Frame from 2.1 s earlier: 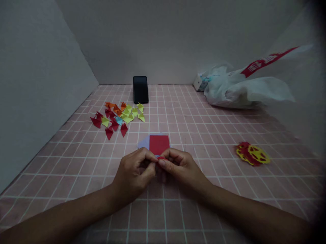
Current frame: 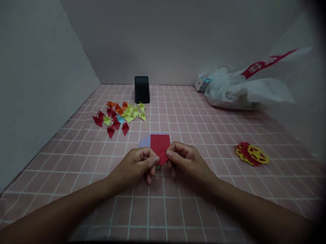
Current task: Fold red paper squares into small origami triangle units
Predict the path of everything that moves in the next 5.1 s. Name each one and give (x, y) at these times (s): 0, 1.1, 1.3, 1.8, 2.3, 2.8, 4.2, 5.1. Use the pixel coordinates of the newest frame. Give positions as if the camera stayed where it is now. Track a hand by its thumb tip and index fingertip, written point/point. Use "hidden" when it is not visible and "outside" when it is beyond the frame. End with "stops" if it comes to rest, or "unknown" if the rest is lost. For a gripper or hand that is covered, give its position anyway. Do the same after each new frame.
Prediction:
red origami paper: (162, 159) (161, 156) (161, 151) (162, 154) (161, 153) (161, 155) (161, 157) (161, 157)
left hand: (162, 158)/(155, 166) (159, 159)/(161, 160) (154, 150)/(152, 154) (161, 156)/(158, 164) (159, 155)/(156, 163) (160, 158)/(157, 166) (160, 155)/(158, 165) (160, 155)/(159, 164)
right hand: (164, 151)/(169, 161) (165, 149)/(171, 160) (169, 144)/(168, 156) (164, 151)/(166, 155) (164, 155)/(165, 156) (162, 157)/(163, 158) (162, 157)/(166, 163) (162, 156)/(166, 163)

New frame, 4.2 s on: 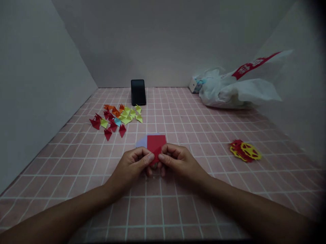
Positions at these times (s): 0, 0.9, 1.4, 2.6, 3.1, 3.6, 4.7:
left hand: (155, 154)/(154, 164) (156, 155)/(155, 163) (156, 157)/(153, 163) (157, 159)/(156, 165) (155, 157)/(155, 166) (154, 156)/(157, 167) (155, 162)/(157, 168)
right hand: (157, 156)/(162, 162) (157, 155)/(162, 162) (156, 157)/(161, 162) (158, 152)/(160, 160) (155, 159)/(157, 157) (157, 157)/(156, 156) (161, 162)/(159, 159)

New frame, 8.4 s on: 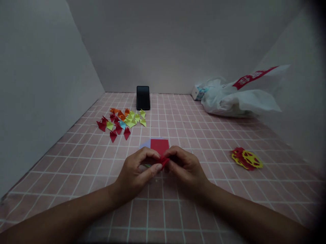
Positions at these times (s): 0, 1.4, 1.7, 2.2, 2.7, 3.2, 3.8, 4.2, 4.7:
left hand: (159, 164)/(161, 161) (158, 163)/(161, 164) (156, 163)/(158, 164) (158, 161)/(157, 160) (157, 159)/(156, 159) (158, 159)/(157, 163) (155, 157)/(154, 164) (154, 154)/(152, 162) (155, 157)/(155, 157)
right hand: (166, 161)/(164, 162) (165, 162)/(163, 165) (165, 160)/(165, 166) (165, 159)/(165, 165) (167, 160)/(165, 165) (166, 160)/(163, 166) (165, 161)/(162, 166) (164, 164)/(160, 169) (165, 161)/(160, 165)

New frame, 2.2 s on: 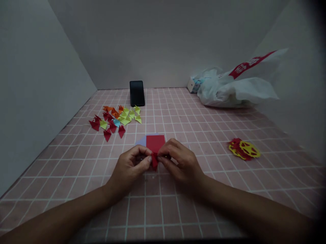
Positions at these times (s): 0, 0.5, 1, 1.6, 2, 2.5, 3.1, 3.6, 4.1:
left hand: (152, 158)/(151, 157) (151, 156)/(151, 156) (152, 156)/(152, 160) (149, 154)/(149, 161) (148, 151)/(147, 159) (149, 155)/(149, 154) (145, 151)/(147, 155) (145, 152)/(147, 157) (147, 153)/(149, 158)
right hand: (160, 156)/(159, 162) (161, 157)/(160, 162) (160, 157)/(158, 163) (160, 158)/(156, 163) (158, 160)/(154, 167) (160, 157)/(154, 162) (158, 161)/(152, 167) (156, 164)/(149, 169) (154, 164)/(151, 170)

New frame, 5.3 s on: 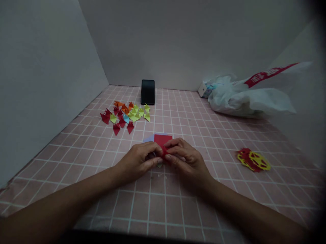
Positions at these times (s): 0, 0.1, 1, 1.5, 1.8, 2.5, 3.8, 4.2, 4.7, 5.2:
red origami paper: (164, 154) (164, 154) (164, 155) (163, 163) (163, 164) (168, 161) (163, 162) (161, 161) stops
left hand: (160, 158)/(162, 160) (158, 156)/(161, 159) (160, 155)/(160, 160) (162, 158)/(163, 160) (162, 159)/(162, 163) (166, 165)/(169, 166) (162, 158)/(161, 164) (160, 156)/(158, 163) (160, 154)/(158, 161) (161, 155)/(160, 160)
right hand: (166, 155)/(164, 159) (167, 154)/(164, 157) (168, 154)/(168, 159) (165, 159)/(166, 165) (164, 160)/(165, 165) (167, 156)/(167, 163) (168, 151)/(167, 158) (163, 159)/(164, 160) (164, 155)/(166, 160) (162, 162)/(164, 161)

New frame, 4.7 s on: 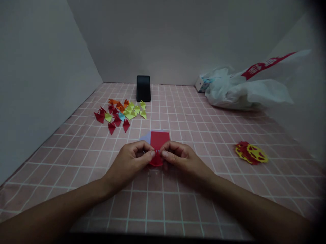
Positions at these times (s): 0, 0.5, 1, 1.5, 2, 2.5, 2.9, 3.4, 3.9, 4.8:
red origami paper: (157, 159) (156, 160) (157, 162) (158, 161) (159, 162) (161, 166) (162, 166) (159, 165) (159, 167) (159, 173)
left hand: (156, 152)/(155, 159) (157, 153)/(156, 158) (158, 155)/(157, 160) (156, 150)/(156, 162) (161, 153)/(160, 161) (162, 157)/(162, 163) (163, 158)/(162, 162) (161, 158)/(158, 160) (162, 157)/(159, 162) (161, 165)/(157, 170)
right hand: (160, 153)/(162, 157) (158, 160)/(160, 159) (158, 160)/(162, 158) (159, 157)/(165, 158) (160, 157)/(166, 158) (162, 155)/(166, 162) (161, 156)/(166, 164) (161, 158)/(164, 163) (161, 158)/(163, 164) (158, 159)/(163, 168)

